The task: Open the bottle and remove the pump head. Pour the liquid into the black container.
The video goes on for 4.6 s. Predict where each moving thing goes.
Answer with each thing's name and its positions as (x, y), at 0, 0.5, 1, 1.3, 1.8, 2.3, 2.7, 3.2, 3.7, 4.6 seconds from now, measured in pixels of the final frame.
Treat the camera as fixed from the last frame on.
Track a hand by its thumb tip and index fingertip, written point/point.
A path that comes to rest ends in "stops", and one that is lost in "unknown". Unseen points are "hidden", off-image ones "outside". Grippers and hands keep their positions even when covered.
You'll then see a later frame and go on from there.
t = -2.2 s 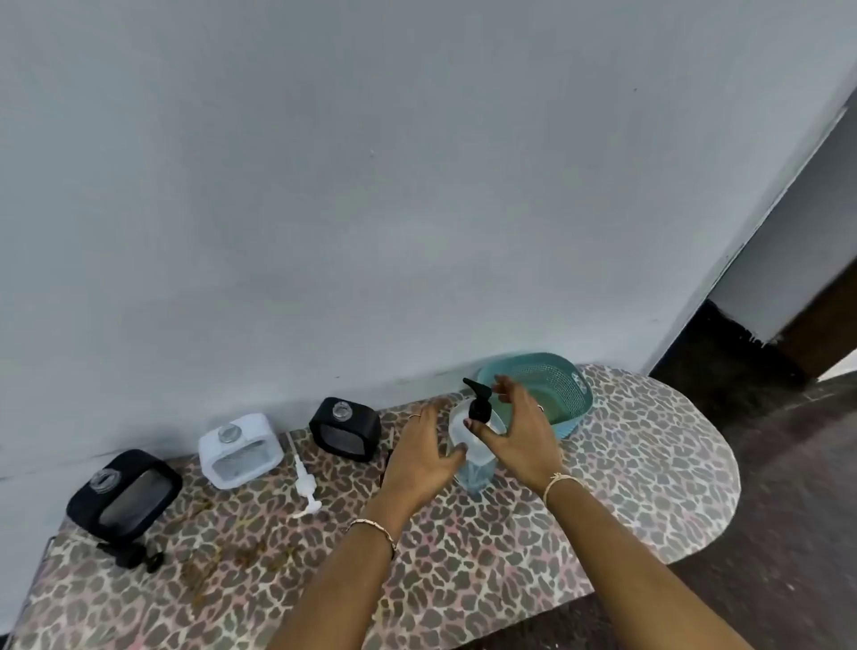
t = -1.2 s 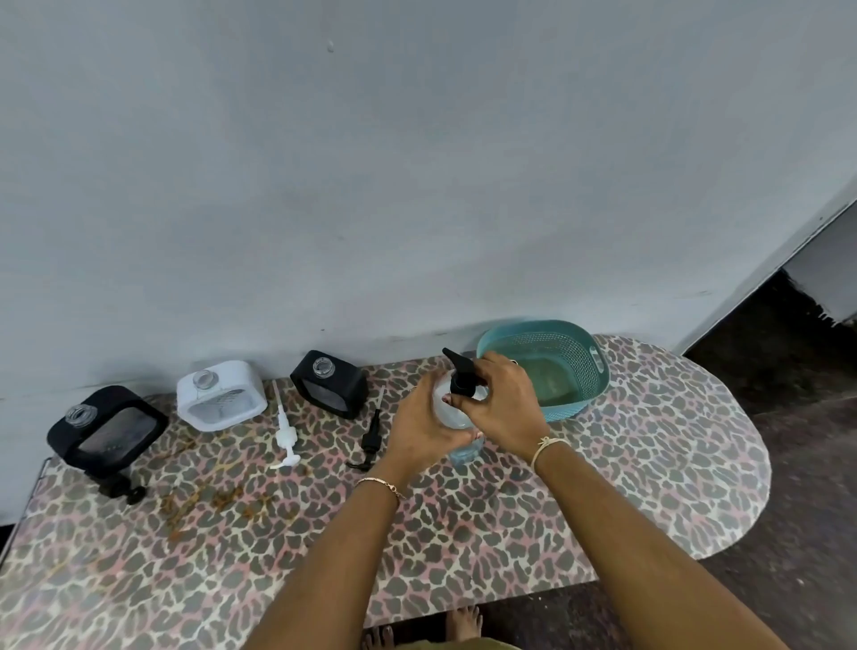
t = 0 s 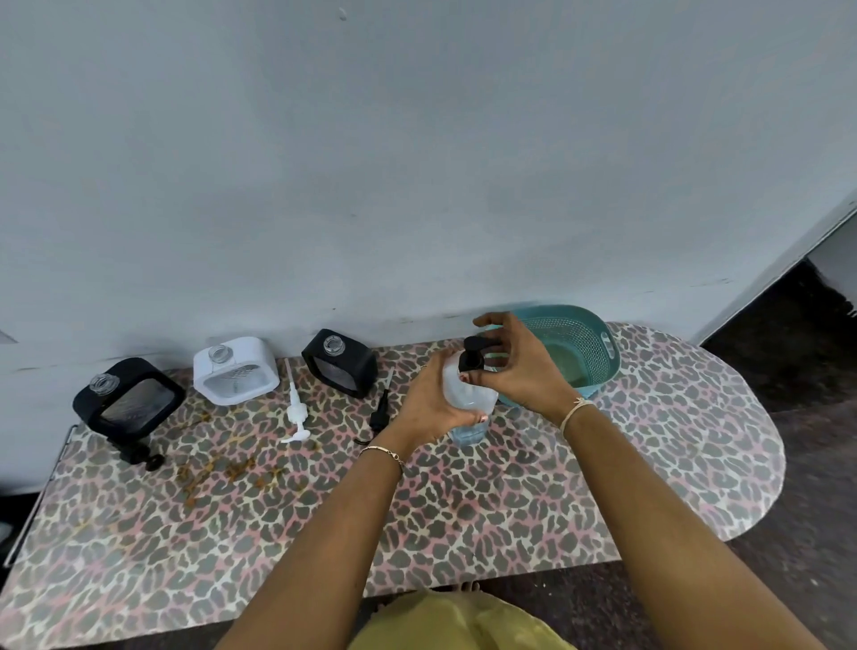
black pump head with long tube: (473, 358) (469, 361) (478, 340) (498, 304) (554, 256) (640, 290) (683, 401) (598, 468) (564, 464) (557, 470)
right hand: (460, 378)/(474, 329) (444, 378)/(465, 330) (467, 361)/(468, 342) (491, 322)/(490, 300) (546, 268)/(553, 233) (630, 289)/(646, 272) (680, 392)/(690, 392) (598, 462)/(598, 466) (561, 462)/(574, 467) (470, 450)/(507, 404)

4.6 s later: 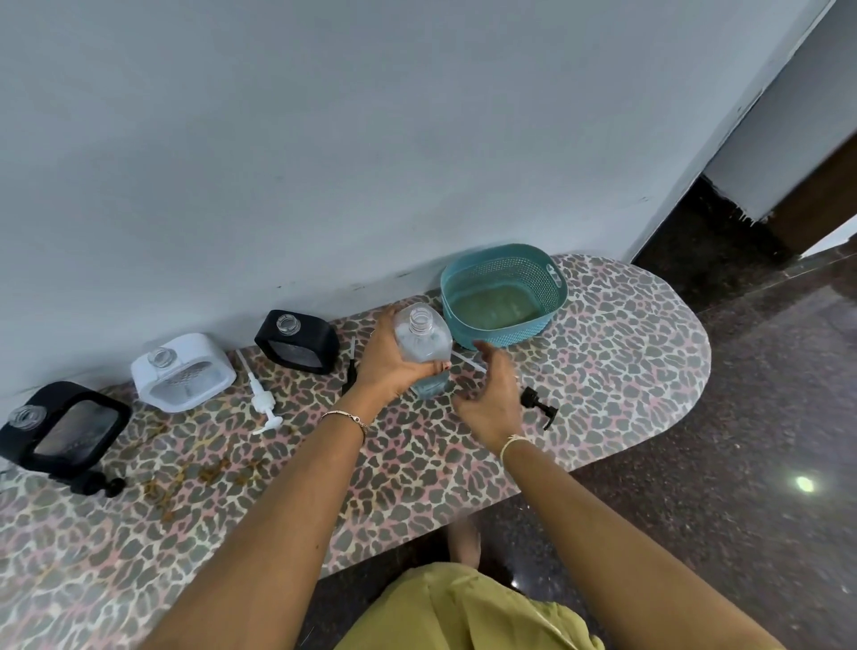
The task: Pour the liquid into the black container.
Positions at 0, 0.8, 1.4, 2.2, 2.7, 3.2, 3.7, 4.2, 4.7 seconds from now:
clear plastic bottle: (424, 348) (423, 345) (423, 344) (390, 357) (390, 389) (395, 419) (404, 429) stops
black square dispenser container: (297, 340) (297, 338) (300, 339) (297, 398) (312, 438) (332, 469) (339, 464) (339, 468) (331, 455)
left hand: (449, 367)/(405, 311) (308, 368)/(255, 307) (299, 353)/(275, 317) (298, 407)/(268, 373) (315, 450)/(285, 415) (331, 482)/(306, 437) (344, 483)/(310, 438) (345, 484)/(304, 449) (340, 486)/(300, 427)
right hand: (447, 396)/(474, 346) (395, 361)/(444, 334) (391, 359)/(441, 333) (364, 374)/(402, 331) (376, 413)/(387, 349) (386, 440)/(381, 382) (404, 444)/(382, 398) (413, 445)/(378, 401) (401, 451)/(369, 399)

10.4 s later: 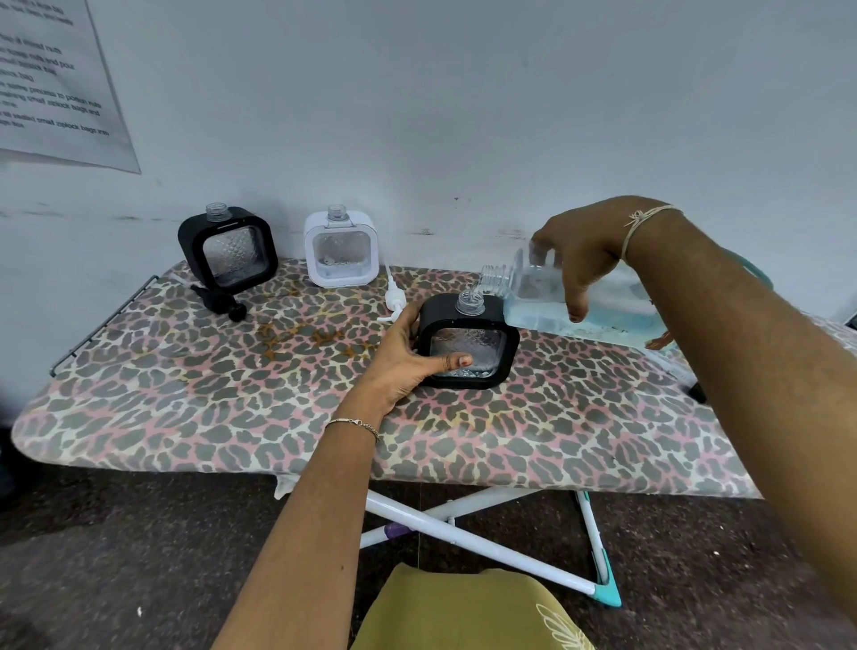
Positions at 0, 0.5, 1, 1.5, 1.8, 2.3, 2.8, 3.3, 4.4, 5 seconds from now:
right hand: (579, 321)/(539, 262) (577, 320)/(538, 262) (579, 319)/(539, 262) (579, 320)/(539, 262) (577, 319)/(539, 261) (579, 321)/(539, 262) (579, 320)/(539, 262) (579, 319)/(539, 263) (577, 322)/(542, 265) (553, 330)/(534, 280)

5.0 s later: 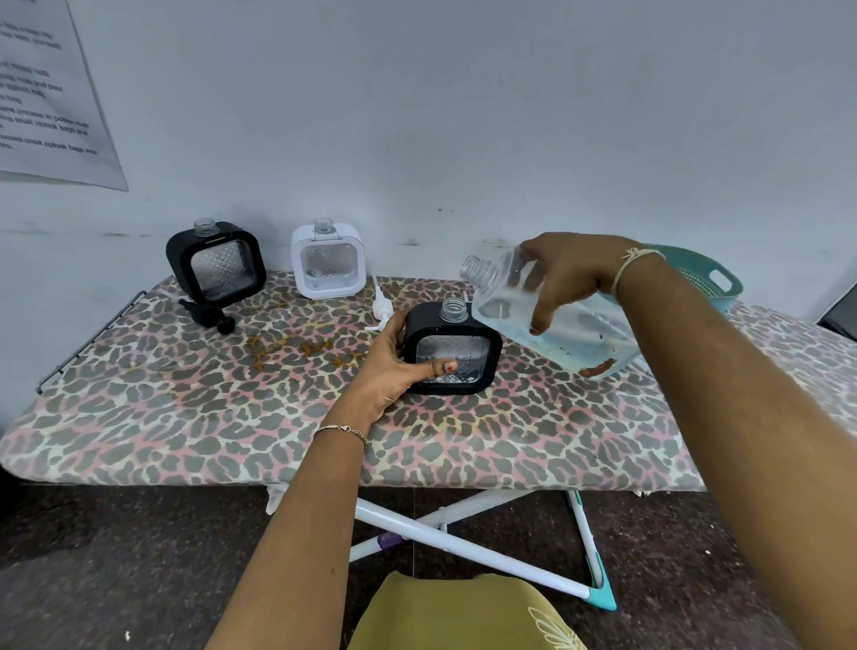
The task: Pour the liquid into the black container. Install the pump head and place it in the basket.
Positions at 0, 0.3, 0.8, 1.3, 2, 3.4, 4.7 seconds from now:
clear plastic bottle: (556, 311) (546, 310) (572, 319) stops
black square dispenser container: (450, 347) (450, 348) (448, 349) (446, 352) (406, 349) stops
short black pump head: hidden hidden hidden hidden (476, 323) (449, 204) (405, 296)
left hand: (451, 370)/(420, 315) (453, 370)/(420, 313) (454, 370)/(422, 313) (455, 368)/(414, 317) (410, 366)/(372, 315) (415, 367)/(371, 302) (411, 366)/(376, 308)
right hand: (533, 334)/(514, 287) (523, 321)/(533, 268) (548, 305)/(592, 279) (548, 325)/(607, 302) (469, 364)/(465, 320) (431, 200)/(438, 211) (413, 296)/(422, 281)

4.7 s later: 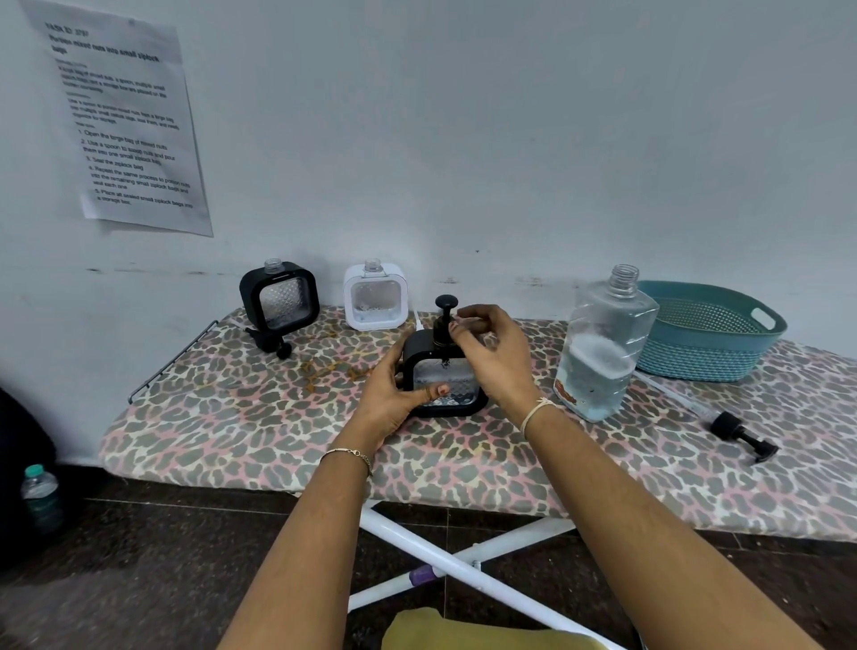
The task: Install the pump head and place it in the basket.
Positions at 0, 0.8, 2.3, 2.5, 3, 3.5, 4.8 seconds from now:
black square dispenser container: (445, 374) (444, 374) (442, 373) (446, 374) (523, 392) (726, 357) (659, 303)
short black pump head: (445, 324) (446, 326) (449, 320) (451, 322) (530, 334) (751, 280) (683, 271)
left hand: (448, 391)/(417, 337) (447, 391)/(415, 336) (454, 388)/(421, 337) (453, 389)/(424, 346) (515, 414)/(479, 348) (599, 404)/(556, 353) (635, 395)/(597, 329)
right hand: (452, 325)/(460, 312) (472, 322)/(462, 309) (439, 323)/(453, 318) (426, 334)/(443, 323) (540, 394)/(553, 353) (742, 341)/(762, 319) (670, 287)/(710, 300)

